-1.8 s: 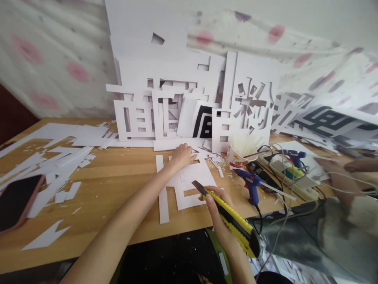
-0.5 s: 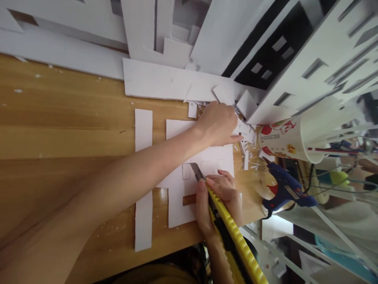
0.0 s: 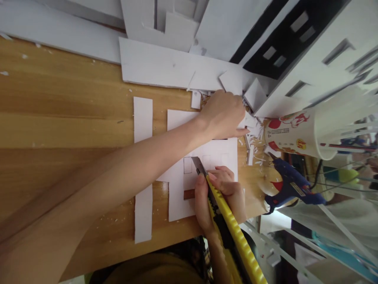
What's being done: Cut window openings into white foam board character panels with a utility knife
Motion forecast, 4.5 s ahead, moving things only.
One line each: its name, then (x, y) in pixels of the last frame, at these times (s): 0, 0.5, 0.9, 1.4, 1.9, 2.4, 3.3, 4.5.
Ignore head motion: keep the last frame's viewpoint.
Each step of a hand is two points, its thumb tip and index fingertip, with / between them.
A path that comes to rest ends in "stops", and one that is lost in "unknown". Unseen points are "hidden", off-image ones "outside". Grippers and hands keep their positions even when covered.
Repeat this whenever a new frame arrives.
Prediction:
yellow and black utility knife: (229, 229) (221, 229) (220, 230) (221, 234) (226, 227) (223, 220) (218, 228) (225, 225)
right hand: (203, 175)/(207, 184) (200, 181)/(203, 188) (204, 185)/(203, 191) (203, 192)/(205, 200) (205, 186)/(208, 196) (201, 182)/(206, 183) (201, 184)/(202, 191) (203, 188)/(210, 195)

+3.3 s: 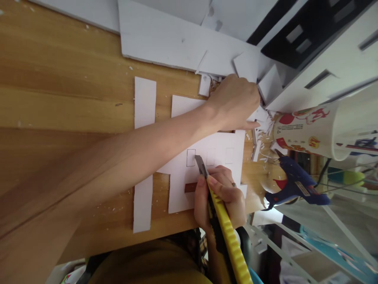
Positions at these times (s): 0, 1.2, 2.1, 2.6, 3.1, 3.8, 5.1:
yellow and black utility knife: (222, 225) (230, 222) (218, 222) (229, 230) (231, 222) (223, 224) (252, 241)
right hand: (205, 178)/(207, 186) (207, 182)/(215, 190) (201, 171)/(197, 177) (207, 187)/(214, 196) (204, 175)/(211, 175) (204, 169)/(201, 175) (204, 180)/(211, 191)

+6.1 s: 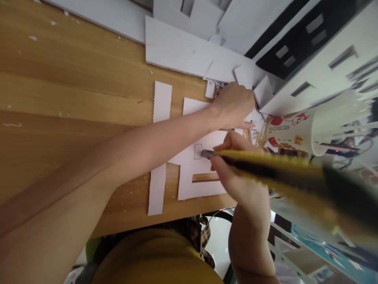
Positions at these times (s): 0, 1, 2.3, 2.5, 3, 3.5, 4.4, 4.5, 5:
yellow and black utility knife: (259, 204) (220, 237) (224, 213) (225, 215) (229, 216) (231, 209) (251, 246) (250, 245) (239, 252)
white foam board character panel: (197, 151) (228, 176) (244, 193) (246, 205) (258, 221) (251, 207) (250, 207) stops
left hand: (254, 123)/(242, 110) outside/(366, 145) (209, 228)/(195, 204) (211, 235)/(199, 218) (220, 252)/(208, 224) (212, 239)/(201, 213) (212, 240)/(198, 208) (213, 237)/(197, 207) (215, 236)/(201, 203)

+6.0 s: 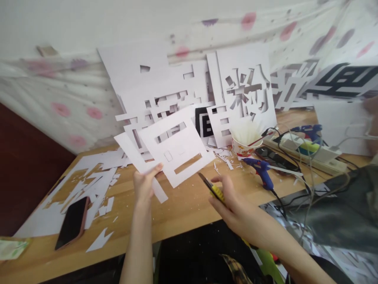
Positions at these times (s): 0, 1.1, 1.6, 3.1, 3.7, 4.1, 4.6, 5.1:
yellow and black utility knife: (217, 193) (249, 180) (219, 182) (209, 183) (205, 185) (205, 187) (206, 182) (207, 184)
white foam board character panel: (167, 151) (201, 189) stops
left hand: (162, 163)/(154, 160) (195, 163)/(192, 161) (201, 162)/(195, 161) stops
right hand: (212, 196)/(211, 187) (234, 169)/(229, 179) (201, 176)/(203, 175) (199, 179)/(196, 176) (196, 180)/(193, 179) (197, 182)/(194, 180) (198, 178)/(196, 175) (197, 180)/(195, 177)

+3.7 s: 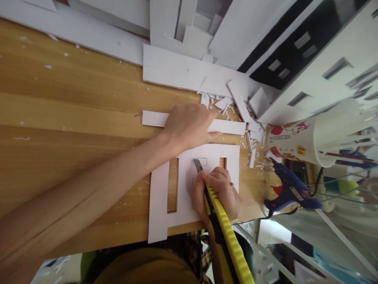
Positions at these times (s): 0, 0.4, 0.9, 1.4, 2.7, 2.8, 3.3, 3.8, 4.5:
yellow and black utility knife: (223, 221) (220, 225) (231, 224) (229, 221) (224, 221) (225, 221) (243, 228) (281, 234) (276, 248)
white foam board character panel: (190, 175) (191, 175) (191, 175) (192, 175) (191, 174) (191, 174) (192, 173) (194, 172) (209, 210)
left hand: (218, 132)/(208, 121) (218, 132)/(208, 122) (218, 132)/(209, 122) (217, 132)/(209, 122) (217, 131)/(210, 122) (217, 132)/(209, 122) (217, 133)/(210, 122) (217, 131)/(210, 121) (307, 134)/(281, 90)
right hand: (199, 176)/(198, 180) (199, 178)/(199, 183) (206, 178)/(210, 180) (201, 176)/(204, 178) (200, 175)/(201, 177) (200, 175)/(201, 179) (200, 177)/(201, 178) (227, 178)/(232, 183) (310, 212)/(302, 208)

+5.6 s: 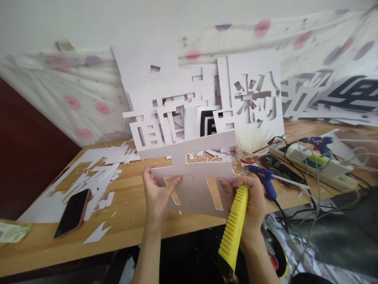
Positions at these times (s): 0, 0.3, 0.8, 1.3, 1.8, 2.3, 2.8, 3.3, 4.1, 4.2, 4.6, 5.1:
yellow and black utility knife: (234, 225) (230, 223) (224, 227) (218, 236) (221, 229) (232, 230) (231, 235) (230, 228) (255, 216) (254, 217) (239, 212) (250, 222)
white foam board character panel: (192, 175) (190, 176) (187, 178) (185, 181) (190, 181) (196, 180) (199, 181) (199, 178) (194, 182) (193, 185) (200, 178) (200, 182)
left hand: (180, 174)/(156, 165) (177, 176)/(155, 166) (176, 177)/(152, 167) (176, 178)/(149, 167) (176, 174)/(157, 155) (189, 179)/(194, 184) (188, 180)/(194, 187) (190, 176)/(193, 191) (162, 179)/(158, 171) (172, 180)/(166, 165) (206, 203)/(206, 180) (182, 177)/(170, 168)
right hand: (223, 179)/(231, 187) (221, 180)/(229, 187) (216, 182)/(223, 188) (213, 186)/(218, 194) (216, 183)/(225, 189) (221, 182)/(230, 190) (221, 187)/(230, 194) (220, 184)/(230, 191) (228, 177)/(238, 182) (226, 178)/(235, 182) (225, 177)/(234, 185) (227, 180)/(238, 185)

